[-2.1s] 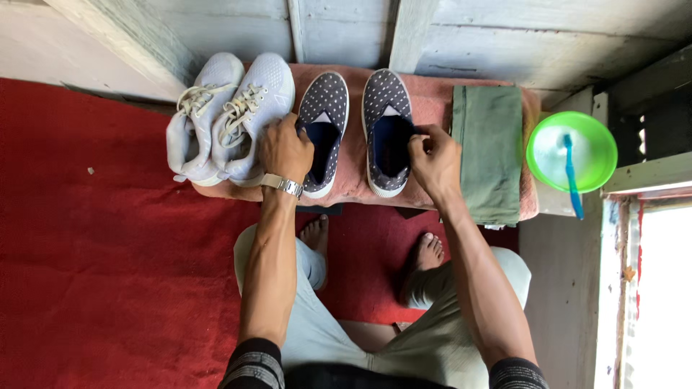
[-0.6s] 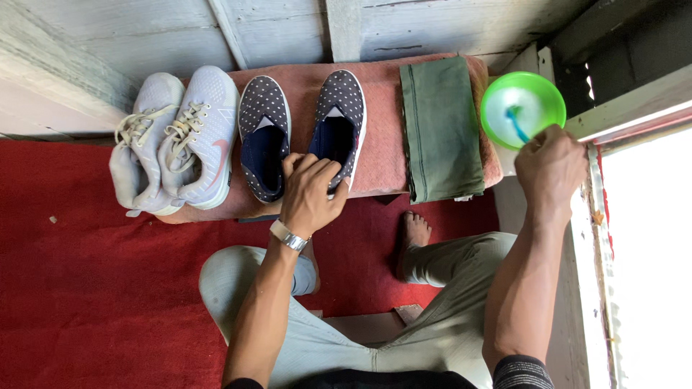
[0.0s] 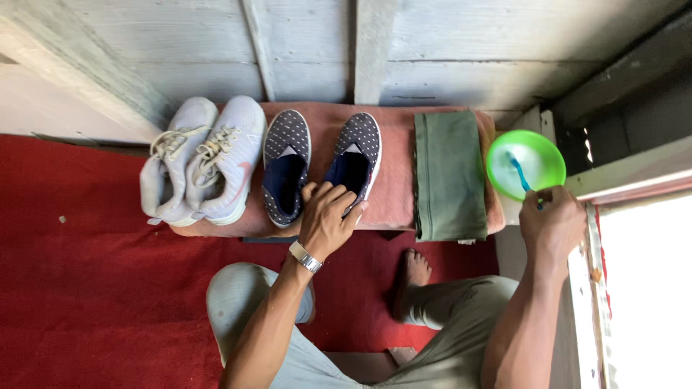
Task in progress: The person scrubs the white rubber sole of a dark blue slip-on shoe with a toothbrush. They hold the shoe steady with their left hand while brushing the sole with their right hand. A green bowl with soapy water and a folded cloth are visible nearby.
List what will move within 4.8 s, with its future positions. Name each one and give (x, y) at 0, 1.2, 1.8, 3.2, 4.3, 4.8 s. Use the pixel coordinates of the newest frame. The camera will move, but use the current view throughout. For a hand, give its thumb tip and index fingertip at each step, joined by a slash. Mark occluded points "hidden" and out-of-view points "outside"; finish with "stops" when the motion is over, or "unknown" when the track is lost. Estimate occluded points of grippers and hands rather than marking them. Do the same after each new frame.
dark blue polka-dot slip-on shoe: (353, 164) (361, 175) (370, 166) stops
blue toothbrush: (527, 185) (536, 173) (408, 163) (398, 169) (405, 158) (403, 161)
left hand: (365, 202)/(350, 213) (332, 187)/(339, 198) (338, 182)/(343, 187) (339, 173)/(344, 176) stops
right hand: (537, 199)/(537, 200) (543, 188)/(545, 186) (424, 172)/(431, 172) (417, 180)/(421, 179) (421, 169)/(424, 171) (420, 170)/(422, 173)

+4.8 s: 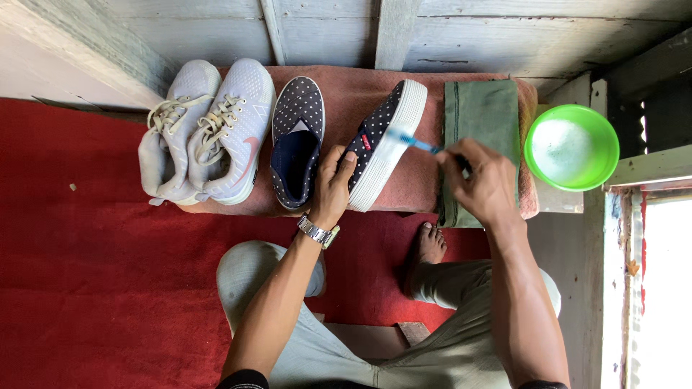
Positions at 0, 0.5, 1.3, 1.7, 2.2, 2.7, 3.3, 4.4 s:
blue toothbrush: (428, 148) (419, 159) (429, 146) (422, 158) (432, 145) (413, 164) (410, 172) (424, 153)
left hand: (351, 153)/(357, 159) (350, 153)/(356, 158) (348, 153)/(355, 154) (353, 154)/(361, 155) (351, 148)/(359, 149) (352, 148)/(359, 143) (354, 146)/(362, 150) (351, 148)/(359, 154)
right hand: (443, 155)/(445, 158) (436, 168)/(437, 167) (445, 153)/(449, 157) (437, 168)/(439, 166) (448, 155)/(452, 156) (433, 176)/(432, 168) (430, 186)/(433, 179) (439, 166)/(444, 164)

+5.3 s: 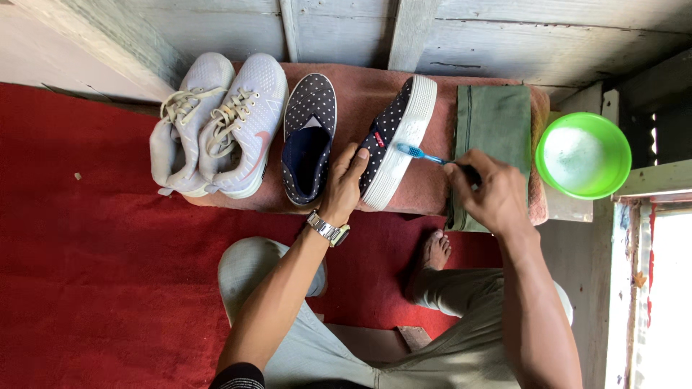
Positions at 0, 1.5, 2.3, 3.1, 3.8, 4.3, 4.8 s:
blue toothbrush: (437, 160) (436, 161) (429, 173) (419, 186) (431, 172) (419, 194) (426, 181)
right hand: (453, 171)/(456, 169) (452, 173)/(454, 174) (446, 185)/(446, 180) (434, 195)/(436, 191) (449, 183)/(448, 182) (436, 201)/(437, 195) (444, 188)/(441, 186)

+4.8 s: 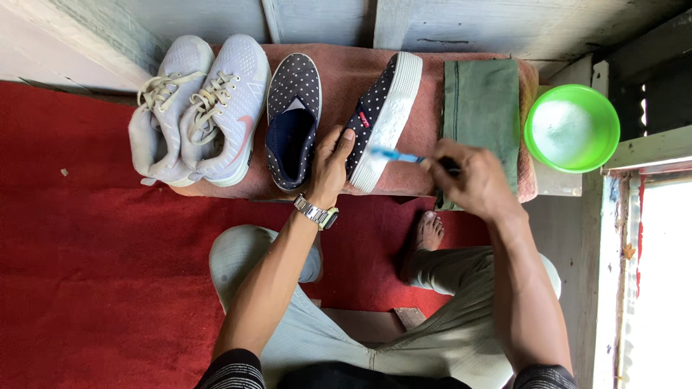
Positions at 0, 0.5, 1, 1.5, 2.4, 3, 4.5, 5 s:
dark blue polka-dot slip-on shoe: (383, 121) (383, 122) (385, 130) (382, 130) (382, 139) stops
blue toothbrush: (413, 159) (420, 151) (435, 140) (433, 137) (450, 129) (457, 120) (438, 134) (448, 126)
left hand: (350, 129)/(360, 137) (348, 132)/(356, 137) (347, 133)/(354, 138) (344, 130)/(353, 136) (342, 137)/(351, 145) (342, 137)/(350, 146) (348, 134)/(356, 142) (348, 134)/(357, 141)
right hand: (431, 166)/(428, 163) (436, 164)/(439, 158) (450, 152)/(457, 151) (448, 150)/(452, 149) (461, 141)/(465, 145) (468, 136)/(474, 138) (455, 150)/(459, 146) (462, 140)/(467, 140)

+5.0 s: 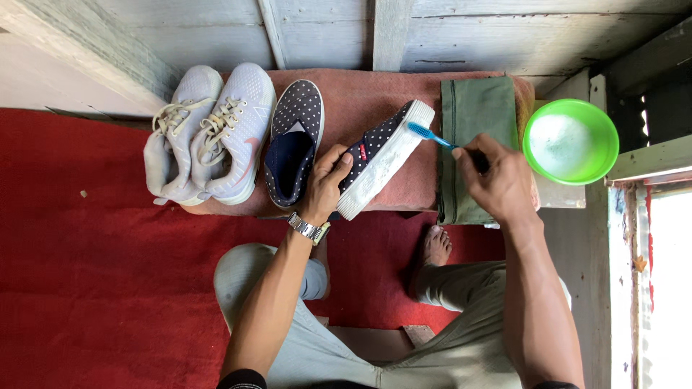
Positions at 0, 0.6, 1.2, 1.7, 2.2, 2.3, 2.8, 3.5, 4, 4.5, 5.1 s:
dark blue polka-dot slip-on shoe: (383, 157) (383, 158) (384, 154) (385, 152) (382, 151) (381, 151) (381, 153) (385, 141) stops
blue toothbrush: (444, 144) (441, 146) (437, 148) (435, 149) (421, 165) (429, 152) (416, 171) (419, 166) (411, 178) (413, 170) (415, 171)
left hand: (349, 154)/(357, 160) (350, 156)/(359, 163) (351, 156)/(358, 159) (352, 153)/(361, 157) (350, 151)/(358, 154) (350, 152)/(357, 154) (352, 151)/(363, 151) (355, 146)/(367, 141) (354, 144)/(364, 138) (347, 145)/(359, 146) (355, 149)/(356, 167)
right hand: (458, 157)/(463, 157) (456, 161)/(462, 161) (452, 160)/(459, 158) (453, 163)/(454, 162) (438, 173)/(441, 172) (446, 163)/(450, 165) (437, 183)/(436, 179) (436, 176)/(440, 175) (428, 185)/(428, 184) (432, 177)/(430, 179) (430, 181)/(434, 178)

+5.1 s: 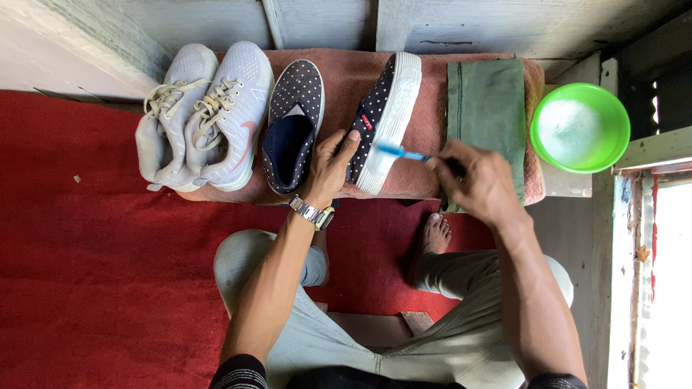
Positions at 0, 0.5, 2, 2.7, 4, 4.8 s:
blue toothbrush: (418, 157) (418, 159) (408, 181) (422, 159) (412, 174) (416, 173)
right hand: (435, 166)/(439, 164) (437, 170)/(440, 167) (425, 189)/(429, 182) (443, 171)/(442, 169) (428, 181)/(430, 177) (432, 179)/(438, 175)

